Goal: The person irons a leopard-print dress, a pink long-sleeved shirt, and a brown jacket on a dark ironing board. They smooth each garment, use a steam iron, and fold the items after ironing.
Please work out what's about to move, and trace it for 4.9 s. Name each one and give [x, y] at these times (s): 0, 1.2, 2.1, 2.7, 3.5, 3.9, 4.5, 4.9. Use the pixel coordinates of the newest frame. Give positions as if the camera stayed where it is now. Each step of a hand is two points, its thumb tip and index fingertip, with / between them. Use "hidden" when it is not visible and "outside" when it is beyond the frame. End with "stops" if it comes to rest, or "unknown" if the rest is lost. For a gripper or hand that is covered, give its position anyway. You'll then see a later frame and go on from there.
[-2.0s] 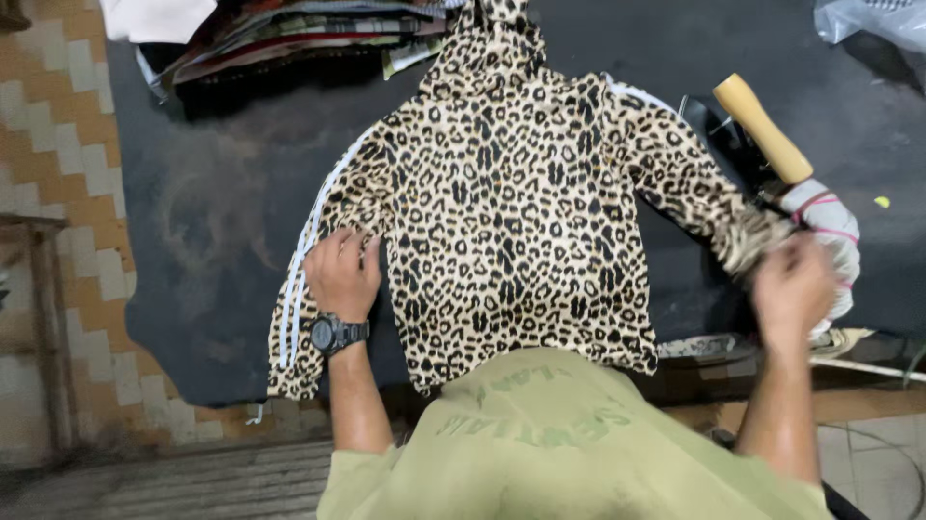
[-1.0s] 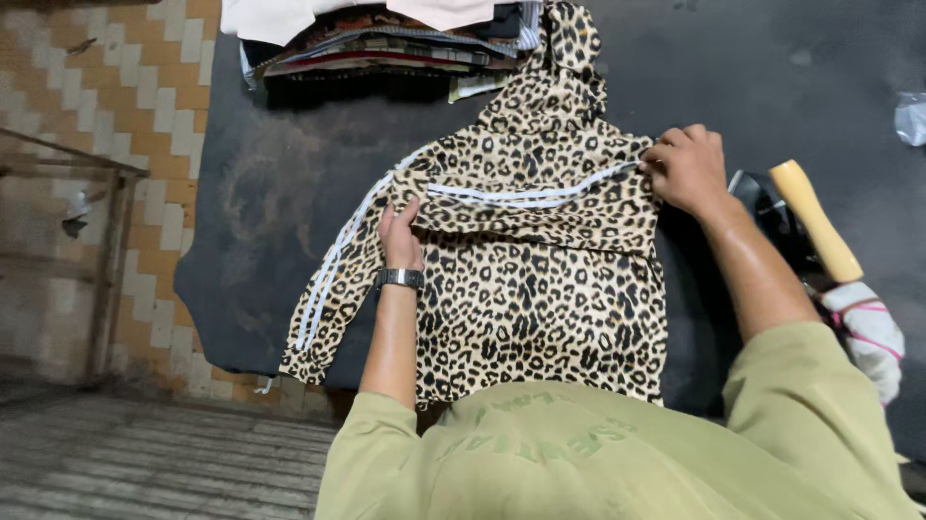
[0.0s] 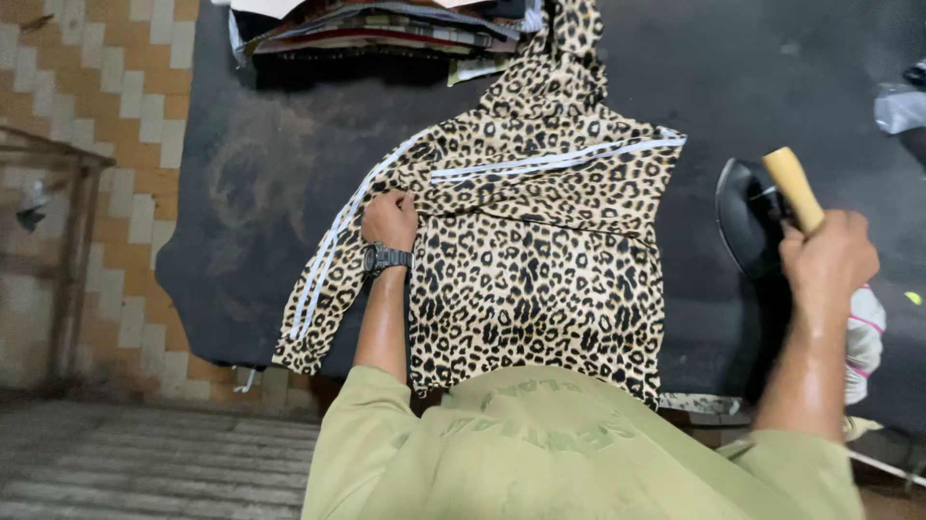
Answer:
leopard-print hooded jacket: [532, 234] [536, 227] [540, 227] [551, 227] [541, 229] [546, 226] [541, 216] [545, 215]
steam iron with wooden handle: [767, 209] [600, 169] [669, 131] [646, 148] [606, 154] [782, 185] [812, 198] [812, 198]
left hand: [409, 196]/[403, 197] [419, 175]/[405, 137] [415, 175]/[402, 179] [506, 207]/[503, 176] [301, 264]/[273, 257] [288, 282]/[279, 291] [450, 133]/[460, 115] [440, 132]/[429, 125]
right hand: [790, 224]/[824, 228] [609, 164]/[625, 145] [652, 148]/[696, 118] [649, 135]/[679, 135] [592, 177]/[625, 140] [788, 172]/[837, 149] [659, 146]/[631, 157] [681, 175]/[679, 164]

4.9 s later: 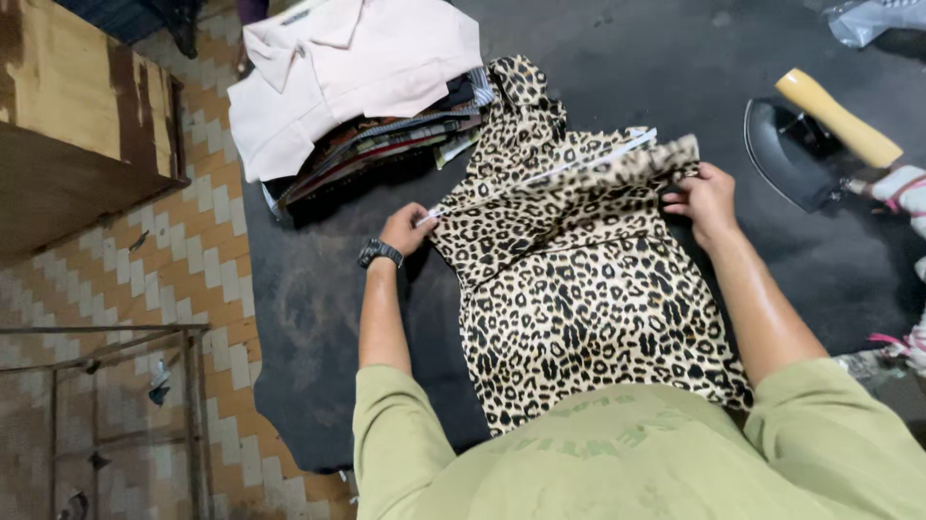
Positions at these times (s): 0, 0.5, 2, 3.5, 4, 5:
steam iron with wooden handle: [810, 142] [810, 142] [810, 142] [791, 144] [641, 178] [475, 226]
left hand: [441, 216]/[431, 213] [433, 218]/[428, 215] [441, 215]/[433, 197] [503, 215]/[481, 199] [419, 279]/[396, 268] [424, 273]/[400, 262]
right hand: [671, 171]/[664, 162] [652, 215]/[679, 227] [630, 204]/[660, 173] [812, 147]/[837, 119] [646, 174]/[638, 147] [452, 221]/[447, 199]

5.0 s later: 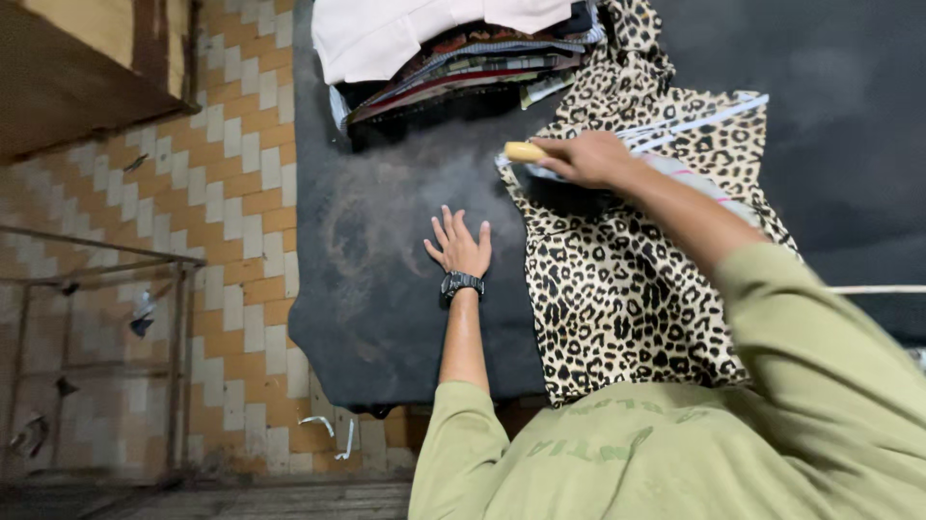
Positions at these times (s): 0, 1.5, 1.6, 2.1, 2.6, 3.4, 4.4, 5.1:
leopard-print hooded jacket: [637, 231] [618, 212] [609, 217] [646, 238] [644, 252] [663, 253] [653, 242] [663, 241]
steam iron with wooden handle: [561, 173] [862, 97] [862, 97] [862, 97] [862, 97] [862, 97] [862, 97] [843, 117]
left hand: [486, 222]/[460, 208] [473, 225]/[448, 212] [473, 226]/[448, 213] [481, 219]/[454, 207] [613, 174]/[634, 156] [606, 149]/[609, 153] [618, 112]/[614, 111] [557, 148]/[550, 134]
right hand: [540, 165]/[533, 142] [607, 35]/outside [623, 50]/[624, 36] [633, 263]/[657, 235] [654, 215]/[668, 211] [656, 227]/[655, 211] [630, 232]/[639, 186] [853, 111]/[891, 102]

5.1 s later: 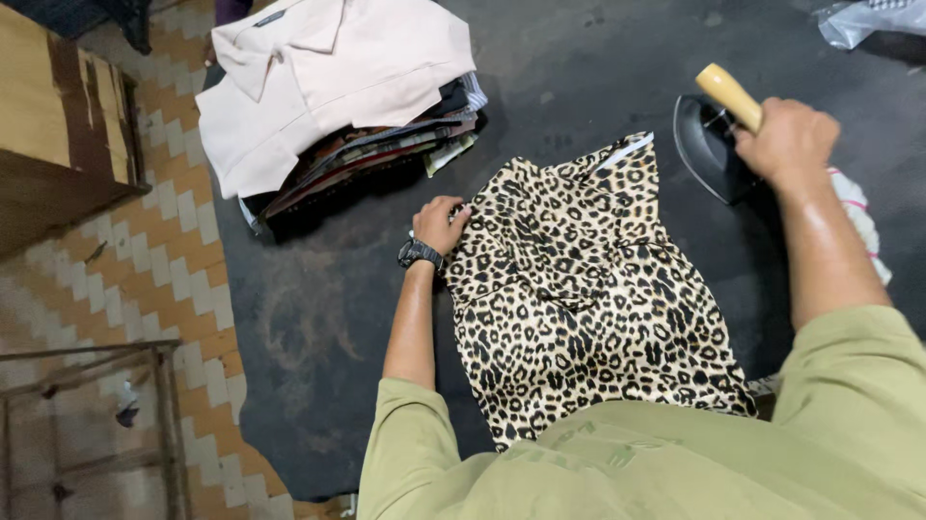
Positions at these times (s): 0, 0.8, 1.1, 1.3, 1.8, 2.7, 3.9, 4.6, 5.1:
leopard-print hooded jacket: [579, 289] [571, 292] [568, 291] [574, 292] [563, 314] [563, 314] [571, 323] [572, 294] [553, 240]
steam iron with wooden handle: [726, 137] [714, 137] [661, 142] [561, 195] [536, 265] [505, 209] [814, 157] stops
left hand: [468, 207]/[460, 194] [453, 195]/[452, 192] [452, 185]/[448, 187] [452, 188]/[444, 182] [412, 321]/[404, 316] [412, 311]/[409, 312] [497, 420]/[494, 397] [451, 339]/[450, 325] [447, 250]/[439, 255]
right hand: [731, 133]/[763, 120] [723, 132]/[758, 107] [677, 152]/[689, 113] [567, 200]/[549, 161] [560, 285]/[515, 238] [500, 203]/[461, 172] [733, 302]/[712, 268] [708, 233]/[715, 219] [642, 180]/[658, 185]

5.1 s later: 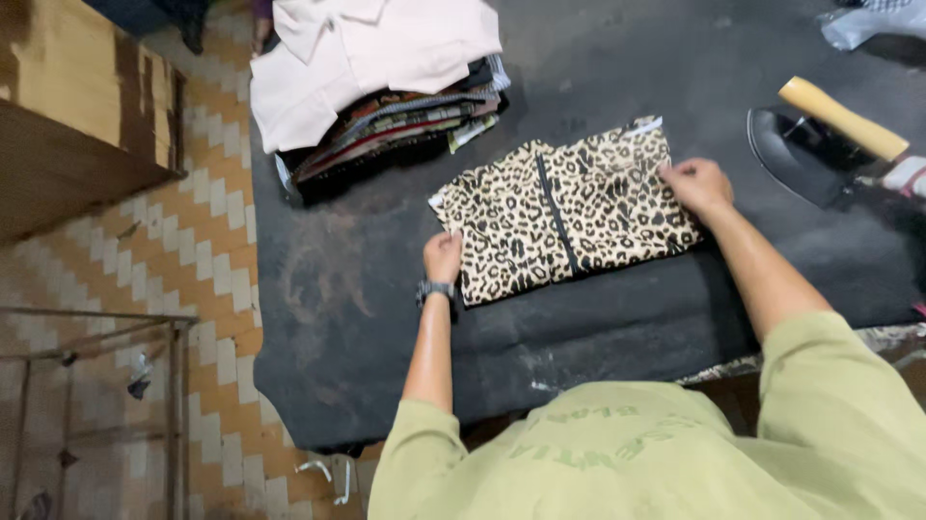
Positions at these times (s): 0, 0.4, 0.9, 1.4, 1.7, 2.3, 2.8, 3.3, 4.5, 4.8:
leopard-print hooded jacket: [564, 211] [562, 209] [559, 202] [560, 202] [552, 206] [549, 208] [549, 210] [546, 212] [562, 209] [570, 203]
steam iron with wooden handle: [817, 144] [817, 144] [817, 144] [817, 144] [817, 144] [660, 158] [450, 208] [560, 251] [745, 149] [777, 152]
left hand: [464, 221]/[456, 227] [448, 192]/[438, 191] [457, 227]/[442, 228] [469, 278]/[466, 282] [470, 292]/[459, 287] [471, 286]/[465, 283] [467, 302]/[450, 294] [463, 306]/[446, 297] [455, 301]/[444, 297] [445, 249]/[431, 247]
right hand: [652, 163]/[667, 171] [668, 138]/[673, 128] [654, 168]/[680, 157] [703, 198]/[719, 199] [752, 162]/[779, 150] [677, 158]/[702, 142] [463, 203]/[418, 179] [577, 244]/[531, 237] [730, 161]/[761, 100] [483, 268]/[480, 236]

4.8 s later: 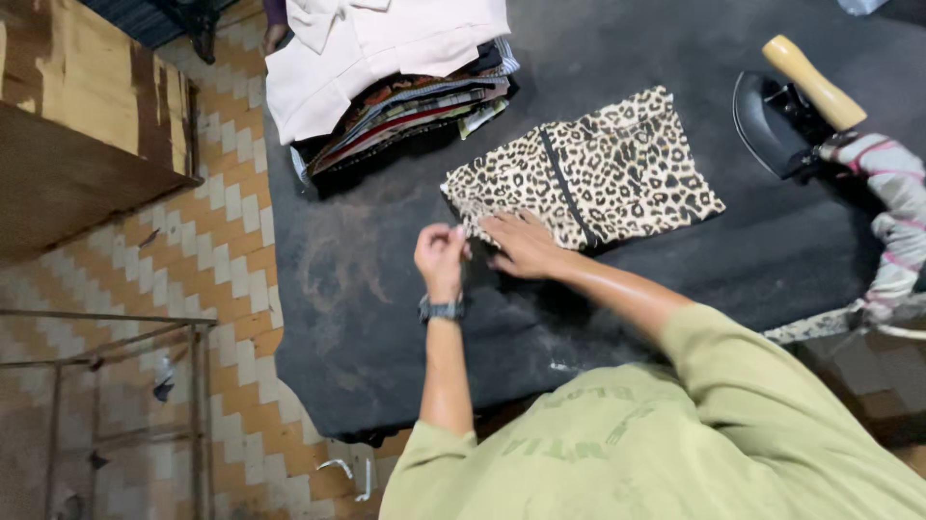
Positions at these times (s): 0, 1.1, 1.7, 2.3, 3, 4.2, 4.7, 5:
leopard-print hooded jacket: [582, 176] [565, 178] [573, 183] [566, 189] [564, 182] [569, 176] [521, 165] outside
steam iron with wooden handle: [789, 110] [789, 110] [779, 120] [504, 160] [634, 109] [798, 90] stops
left hand: [458, 232]/[445, 230] [510, 233]/[498, 215] [473, 258]/[463, 256] [467, 288]/[465, 286] [463, 287]/[459, 286] [488, 248]/[478, 254] [365, 167]/[380, 155] [179, 74]/[184, 47]
right hand: [497, 249]/[493, 219] [658, 176]/[668, 158] [790, 115]/[828, 116] [510, 172]/[512, 142] [625, 118]/[641, 86] [671, 182]/[699, 174] [647, 25]/[635, 45] outside

